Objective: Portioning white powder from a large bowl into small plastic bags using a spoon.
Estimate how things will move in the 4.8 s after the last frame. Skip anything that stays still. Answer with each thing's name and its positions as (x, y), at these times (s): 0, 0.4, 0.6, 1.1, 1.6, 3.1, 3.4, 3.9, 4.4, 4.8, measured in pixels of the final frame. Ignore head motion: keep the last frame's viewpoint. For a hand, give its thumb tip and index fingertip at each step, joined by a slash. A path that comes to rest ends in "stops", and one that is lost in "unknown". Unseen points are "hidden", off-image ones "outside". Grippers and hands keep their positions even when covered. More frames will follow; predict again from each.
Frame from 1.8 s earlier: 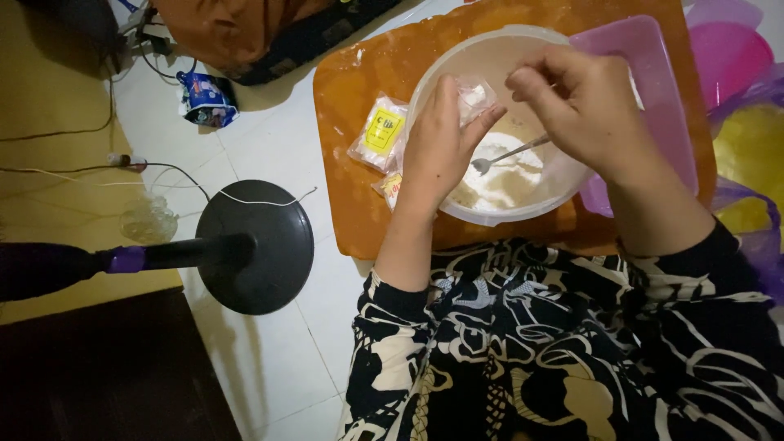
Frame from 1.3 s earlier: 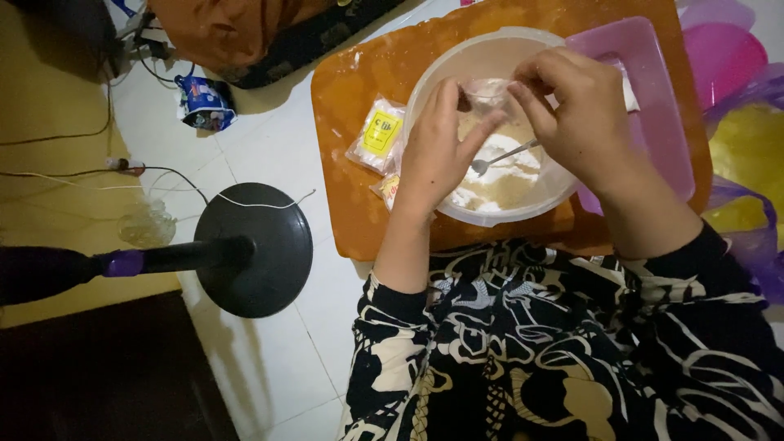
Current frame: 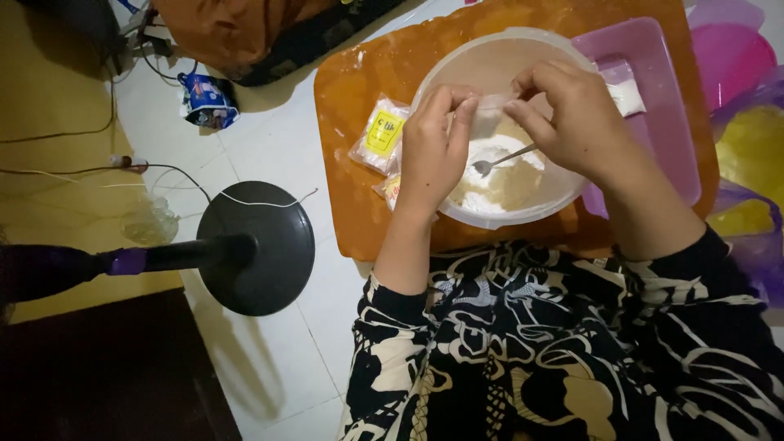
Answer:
small zip bag filled with white powder: (492, 108) (492, 116) (489, 121) (494, 124) (495, 132) (494, 126) (524, 108) (634, 103) (621, 108) (625, 100)
left hand: (474, 104)/(474, 104) (476, 105)/(474, 107) (476, 108)/(474, 110) (482, 114)/(481, 97) (485, 120)/(477, 97) (474, 119)/(451, 118) (473, 121)/(455, 108) (475, 123)/(457, 111) (480, 125)/(462, 113) (461, 139)/(440, 122)
right hand: (510, 106)/(519, 93) (515, 108)/(519, 100) (505, 115)/(514, 101) (509, 111)/(515, 101) (511, 112)/(515, 106) (518, 109)/(522, 103) (544, 93)/(549, 90) (659, 84)/(654, 91) (651, 90)/(647, 95) (543, 144)/(536, 130)

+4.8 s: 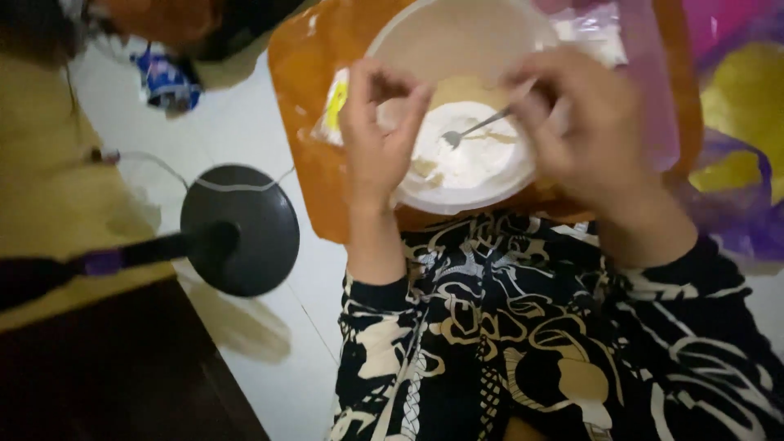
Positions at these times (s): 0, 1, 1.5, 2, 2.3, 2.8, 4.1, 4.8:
small clear zip bag: hidden (381, 116) (385, 115) (332, 116) (417, 71) (453, 25) (468, 63) (468, 52)
left hand: (428, 90)/(401, 71) (376, 138)/(374, 140) (383, 130)/(386, 125) (305, 130)/(319, 121) (374, 80)/(380, 70) (428, 51)/(428, 59) (468, 78)/(457, 64) (455, 98)/(426, 81)
right hand: (526, 91)/(516, 74) (481, 112)/(486, 95) (478, 119)/(480, 98) (482, 115)/(483, 94) (471, 122)/(475, 49) (486, 55)/(489, 46) (476, 90)/(478, 95) (487, 66)/(491, 76)

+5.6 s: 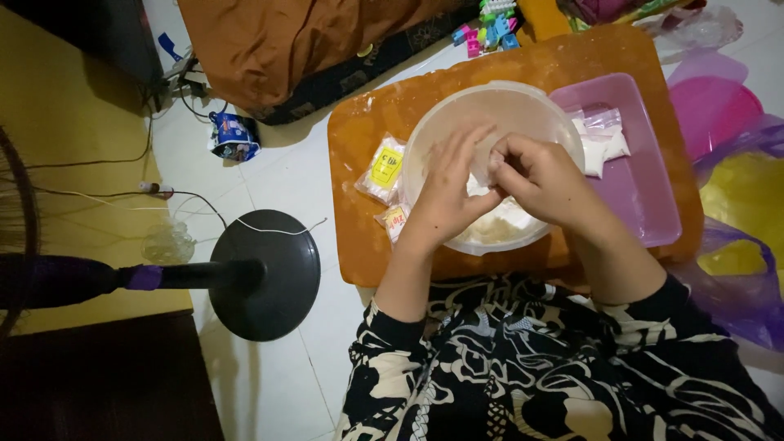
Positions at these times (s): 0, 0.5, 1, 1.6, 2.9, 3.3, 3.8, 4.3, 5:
small clear zip bag: (485, 162) (479, 161) (481, 159) (493, 150) (490, 162) (493, 163) (446, 152) stops
long metal spoon: (497, 195) (497, 195) (497, 195) (497, 195) (497, 195) (497, 195) (497, 195) (502, 200) (481, 187)
left hand: (503, 192)/(493, 127) (505, 181)/(479, 149) (505, 177)/(477, 141) (488, 156)/(475, 159) (509, 185)/(495, 137) (512, 182)/(491, 143) (463, 158)/(453, 142) (470, 157)/(452, 141) (473, 158)/(452, 143)
right hand: (493, 164)/(494, 173) (501, 153)/(502, 160) (508, 156)/(496, 155) (507, 146)/(515, 176) (499, 180)/(503, 180) (505, 177)/(499, 166) (517, 174)/(511, 138) (541, 185)/(548, 189) (499, 174)/(496, 171)

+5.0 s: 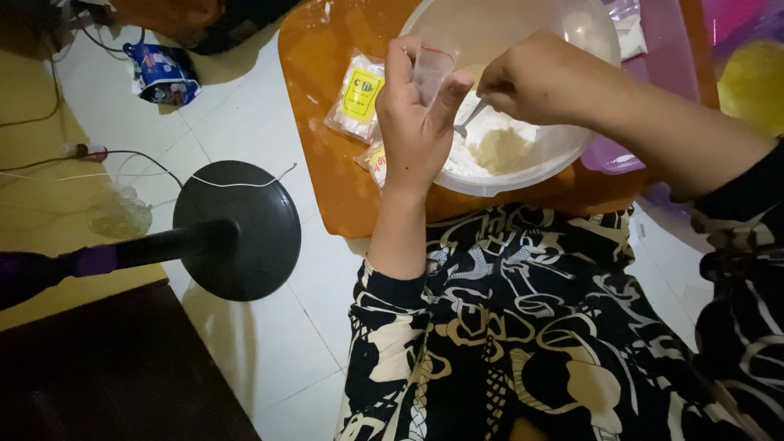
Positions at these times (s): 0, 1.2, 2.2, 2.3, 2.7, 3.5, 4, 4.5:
small clear zip bag: (434, 71) (473, 73) (475, 75) (475, 74) (468, 72) (460, 70) (462, 68) (475, 74)
long metal spoon: (474, 114) outside (529, 65) (524, 69) (535, 47) (494, 121) (532, 41) outside
left hand: (470, 78)/(438, 59) (512, 80)/(460, 54) (520, 95)/(479, 71) (518, 96)/(479, 71) (505, 83)/(473, 59) (498, 79)/(469, 60) (503, 85)/(467, 67) (508, 94)/(464, 65)
right hand: (496, 96)/(492, 92) outside (548, 42)/(564, 24) (548, 48)/(566, 40) (624, 87)/(633, 88) (506, 95)/(513, 102) outside outside

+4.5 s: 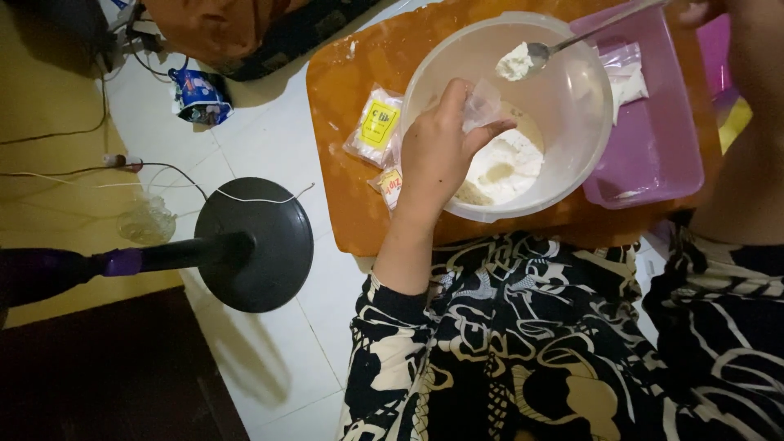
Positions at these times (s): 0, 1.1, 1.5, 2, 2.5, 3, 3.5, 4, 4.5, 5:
small clear zip bag: (481, 105) (484, 106) (479, 102) (472, 102) (463, 99) (466, 99) (473, 95) (482, 98) (482, 95) (476, 97)
long metal spoon: (573, 40) (535, 92) (529, 98) (550, 78) (516, 116) (499, 127) (532, 86) (568, 39) (539, 85) (556, 69)
left hand: (512, 124)/(471, 98) (518, 130)/(478, 102) (516, 131)/(477, 81) (499, 111)/(476, 82) (492, 109)/(458, 79) (495, 113)/(463, 80) (500, 111)/(463, 83) (509, 115)/(469, 82) (509, 113)/(470, 81) (501, 113)/(467, 88)
right hand: outside/(696, 11) (564, 71)/(564, 44) (561, 91)/(597, 95) (646, 79)/(682, 55) (540, 80)/(539, 74) (526, 103)/(519, 89) unknown

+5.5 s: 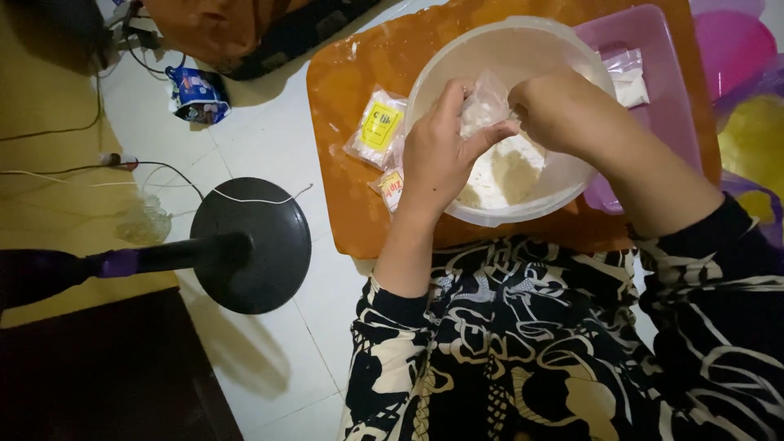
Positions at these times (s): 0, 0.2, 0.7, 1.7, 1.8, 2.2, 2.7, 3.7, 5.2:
small clear zip bag: (485, 103) (485, 104) (485, 104) (489, 106) (489, 106) (490, 107) (488, 109) (459, 103) (483, 109)
long metal spoon: (522, 98) (510, 105) (561, 45) (585, 38) (586, 33) (580, 56) (538, 102) (510, 125) (569, 54)
left hand: (518, 131)/(477, 91) (517, 129)/(475, 93) (514, 123)/(477, 101) (514, 125)/(477, 99) (515, 125)/(477, 99) (516, 126)/(477, 98) (512, 122)/(481, 97) (488, 105)/(468, 88) (510, 125)/(466, 97)
right hand: (527, 118)/(528, 117) (528, 101)/(519, 84) outside/(648, 11) (714, 6)/(705, 40) (717, 7)/(705, 36) (722, 1)/(705, 48) (585, 92)/(585, 99) (538, 112)/(524, 91) outside/(697, 40)

